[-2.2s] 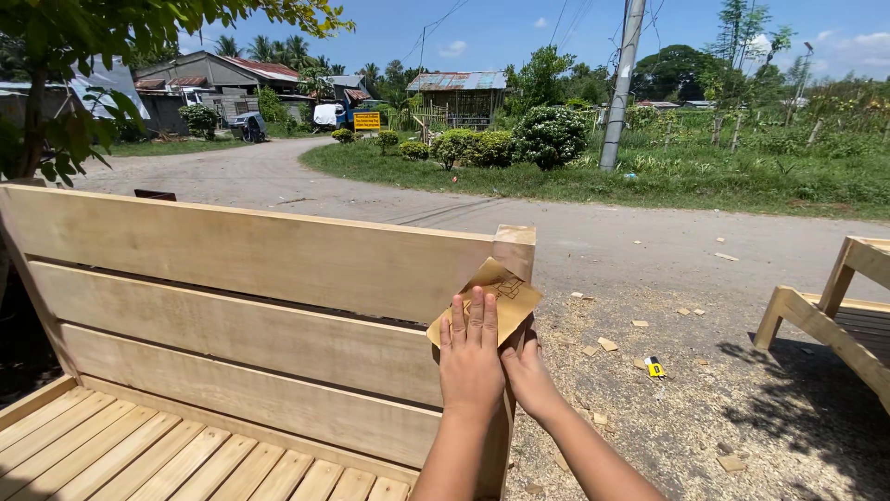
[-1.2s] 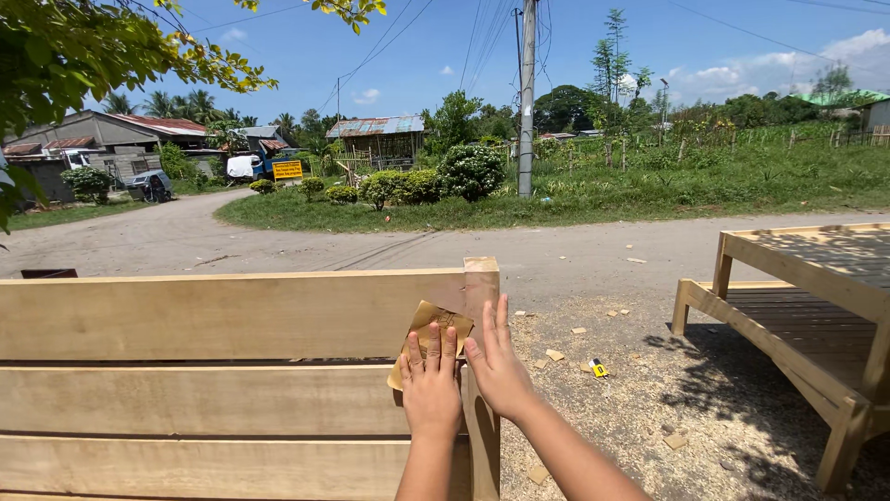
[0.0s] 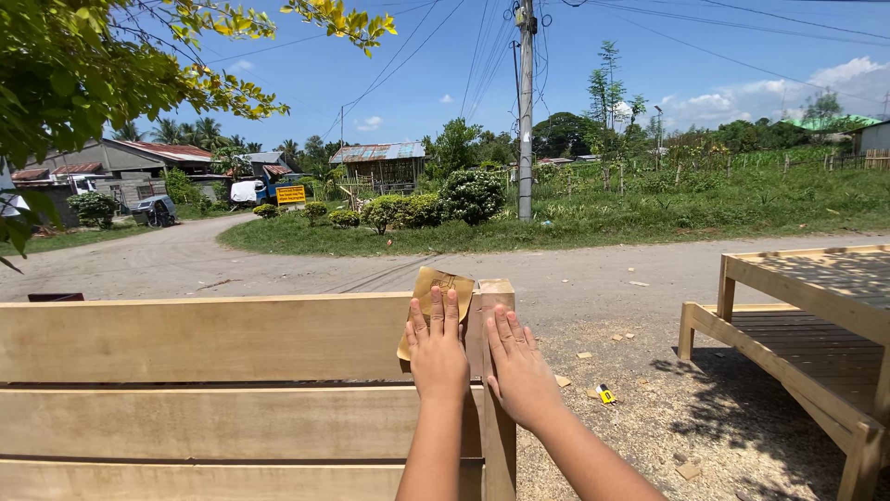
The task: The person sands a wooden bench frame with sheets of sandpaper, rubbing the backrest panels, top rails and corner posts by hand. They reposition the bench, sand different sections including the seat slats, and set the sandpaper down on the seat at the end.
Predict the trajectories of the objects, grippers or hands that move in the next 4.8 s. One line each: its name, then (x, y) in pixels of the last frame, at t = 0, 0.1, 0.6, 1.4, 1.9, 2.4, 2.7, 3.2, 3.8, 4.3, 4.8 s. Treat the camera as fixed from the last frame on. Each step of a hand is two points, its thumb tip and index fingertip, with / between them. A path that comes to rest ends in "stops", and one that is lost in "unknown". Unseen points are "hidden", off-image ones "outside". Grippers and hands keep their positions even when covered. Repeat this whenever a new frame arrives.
tan sandpaper sheet: (435, 315) (442, 335) (446, 349) (427, 312) (405, 306) (382, 325) (361, 327) (416, 305) (452, 320) (461, 356) (439, 366)
left hand: (461, 334)/(454, 297) (461, 351)/(459, 311) (472, 359)/(465, 323) (451, 332)/(443, 294) (434, 321)/(425, 289) (414, 327)/(390, 302) (393, 325)/(367, 303) (444, 318)/(432, 287) (482, 337)/(472, 302) (501, 358)/(473, 317) (468, 370)/(462, 327)
right hand: (489, 381)/(493, 318) (487, 379)/(491, 316) (485, 368)/(492, 303) (486, 369)/(489, 303) (472, 359)/(489, 306) (463, 338)/(478, 283) (464, 339)/(476, 287) (480, 355)/(503, 296) (494, 350)/(503, 299) stops

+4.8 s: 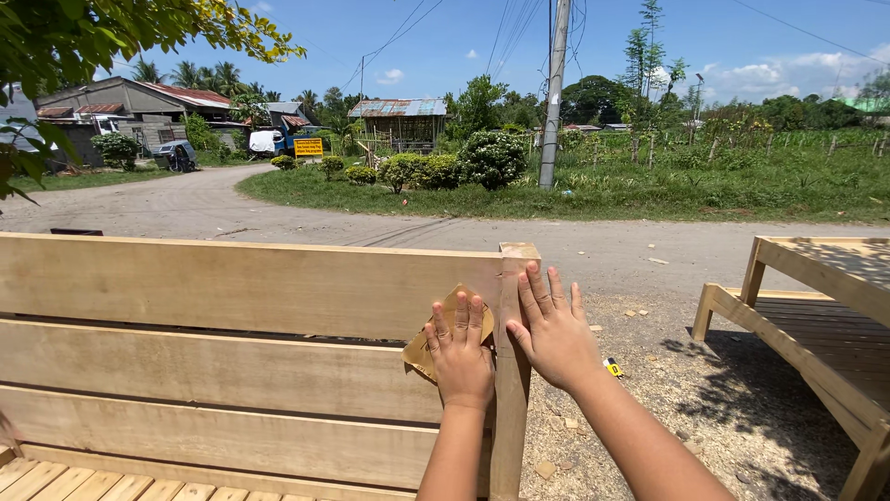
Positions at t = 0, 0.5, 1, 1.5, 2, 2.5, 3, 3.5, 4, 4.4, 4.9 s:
tan sandpaper sheet: (449, 334) (442, 312) (437, 318) (430, 383) (477, 389) (435, 387) (433, 384) (429, 393) (465, 374) (449, 274) (375, 288)
left hand: (480, 341)/(476, 295) (473, 317)/(464, 266) (475, 305)/(455, 269) (457, 348)/(415, 337) (500, 384)/(471, 347) (460, 363)/(421, 344) (463, 359)/(428, 338) (462, 365)/(428, 343) (506, 360)/(485, 325) (489, 257)/(463, 223) (407, 263)/(380, 235)
right hand: (509, 325)/(521, 273) (511, 329)/(522, 277) (512, 341)/(521, 289) (506, 349)/(518, 297) (507, 352)/(514, 305) (507, 362)/(507, 315) (499, 364)/(501, 317) (503, 369)/(507, 322) (512, 371)/(517, 322) (511, 344)/(524, 296) (506, 356)/(521, 306)

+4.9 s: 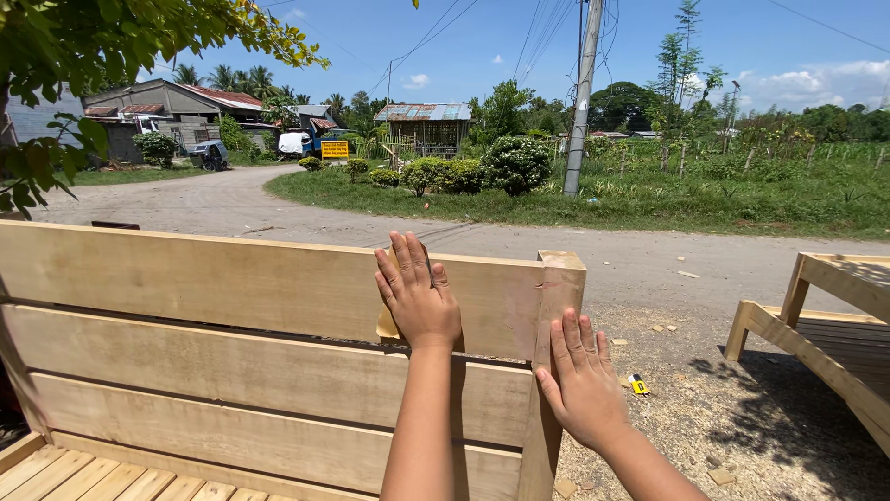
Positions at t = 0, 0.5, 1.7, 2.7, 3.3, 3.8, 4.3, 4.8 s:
tan sandpaper sheet: (403, 295) (433, 340) (449, 426) (442, 462) (432, 451) (446, 463) (516, 498) (491, 454)
left hand: (437, 270)/(410, 240) (469, 323)/(442, 296) (468, 397)/(433, 377) (448, 427)/(411, 425) (441, 420)/(399, 415) (412, 444)/(423, 436) outside outside
right hand: (540, 373)/(558, 321) (538, 385)/(557, 332) (548, 416)/(558, 363) (520, 435)/(514, 381) (509, 448)/(500, 387) (478, 466)/(474, 449) outside/(501, 453) (490, 489)/(465, 455)

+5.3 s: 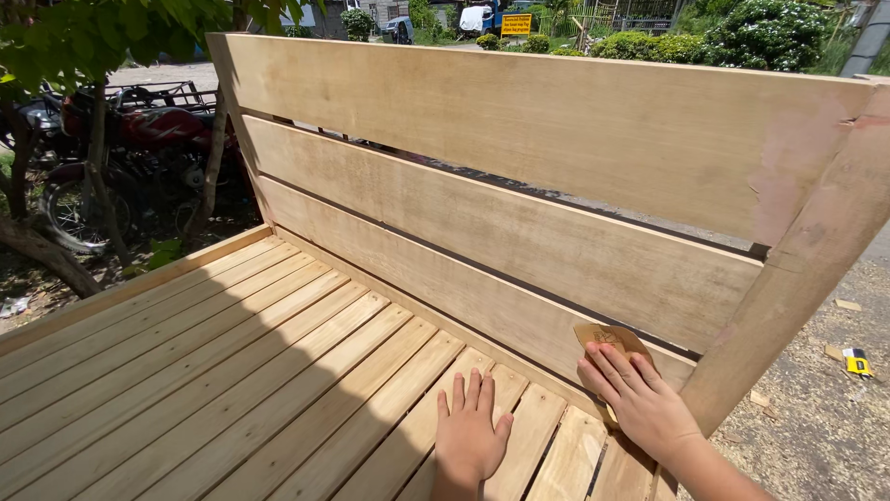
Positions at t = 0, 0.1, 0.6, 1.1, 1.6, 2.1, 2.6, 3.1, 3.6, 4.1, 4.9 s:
tan sandpaper sheet: (616, 362) (579, 346) (626, 367) (678, 391) (663, 385) (669, 379) (582, 330) (520, 323) (526, 332) (560, 339) (763, 186)
left hand: (509, 416)/(485, 376) (505, 406)/(482, 368) (500, 395)/(481, 357) (506, 398)/(494, 353) (505, 386)/(496, 334) (503, 378)/(490, 325) (498, 368)/(483, 316) (492, 364)/(478, 311) (493, 363)/(479, 311) (493, 362)/(480, 310) (520, 346)/(490, 295)
right hand: (609, 390)/(580, 354) (585, 382)/(561, 343) (601, 397)/(586, 354) (670, 418)/(637, 373) (660, 417)/(623, 378) (671, 408)/(639, 362) (588, 368)/(561, 330) (540, 365)/(514, 331) (555, 365)/(519, 337) (562, 374)/(538, 336) (695, 233)/(712, 176)

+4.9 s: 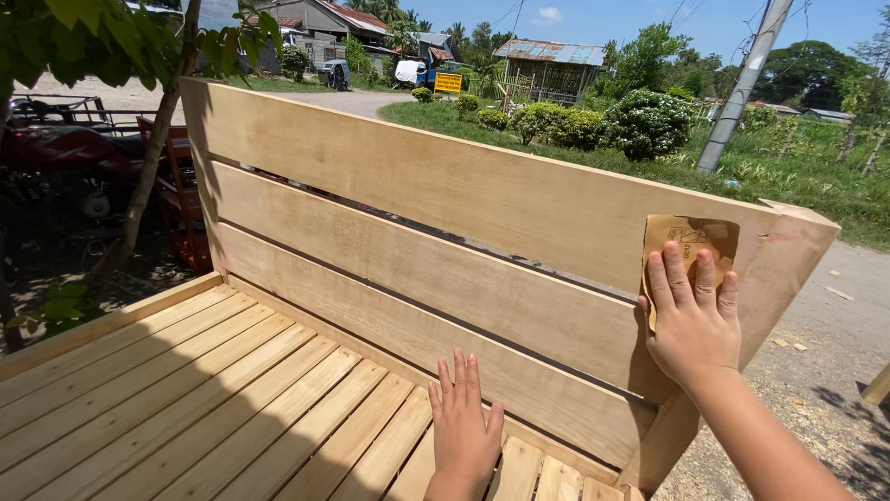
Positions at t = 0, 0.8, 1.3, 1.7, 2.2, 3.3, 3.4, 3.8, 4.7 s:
tan sandpaper sheet: (688, 267) (721, 260) (694, 288) (699, 285) (686, 308) (735, 224) (706, 223) (705, 220) (670, 215)
left hand: (497, 404)/(468, 355) (527, 379)/(496, 323) (548, 367)/(516, 309) (569, 370)/(534, 311) (589, 388)/(550, 325) (606, 335)/(581, 265) (605, 326)/(587, 255) (612, 297)/(601, 229) (648, 214)/(608, 200)
right hand: (640, 301)/(651, 256) (657, 309)/(687, 261) (648, 320)/(656, 273) (663, 320)/(662, 272) (665, 328)/(659, 277) (672, 270)/(691, 220) (663, 256)/(676, 212) (705, 254)/(699, 208) (678, 227)/(664, 225)

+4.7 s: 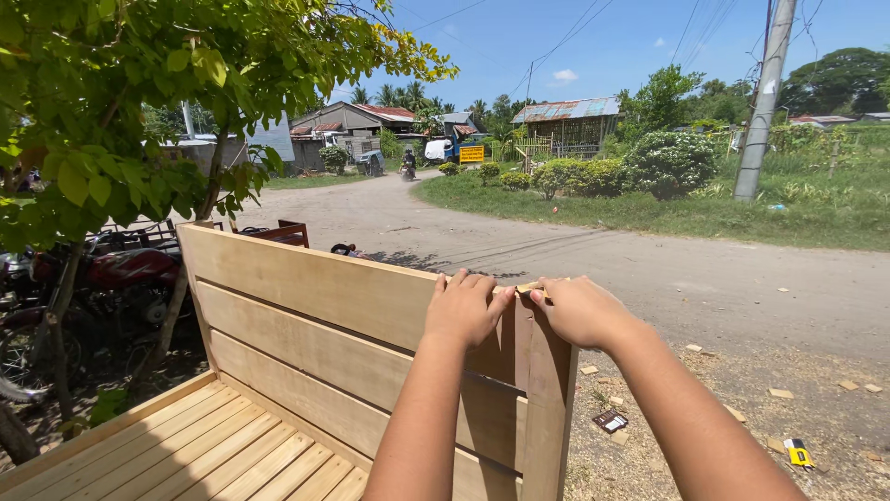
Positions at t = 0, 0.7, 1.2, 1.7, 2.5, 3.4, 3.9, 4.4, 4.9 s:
tan sandpaper sheet: (535, 289) (529, 326) (581, 336) (585, 356) (592, 355) (492, 328) (489, 325) (464, 318) (454, 320)
left hand: (511, 292)/(490, 280) (525, 336)/(494, 318) (534, 332)/(500, 329) (539, 345)/(503, 335) (518, 334)/(511, 342) (411, 366)/(426, 313) (411, 363)/(419, 305) (388, 369)/(391, 313) (388, 359)/(390, 303)
right hand: (537, 300)/(539, 298) (526, 332)/(524, 330) (591, 372)/(574, 328) (586, 378)/(573, 336) (583, 390)/(577, 344) (500, 358)/(508, 324) (497, 353)/(507, 318) (475, 346)/(480, 309) (438, 356)/(456, 310)

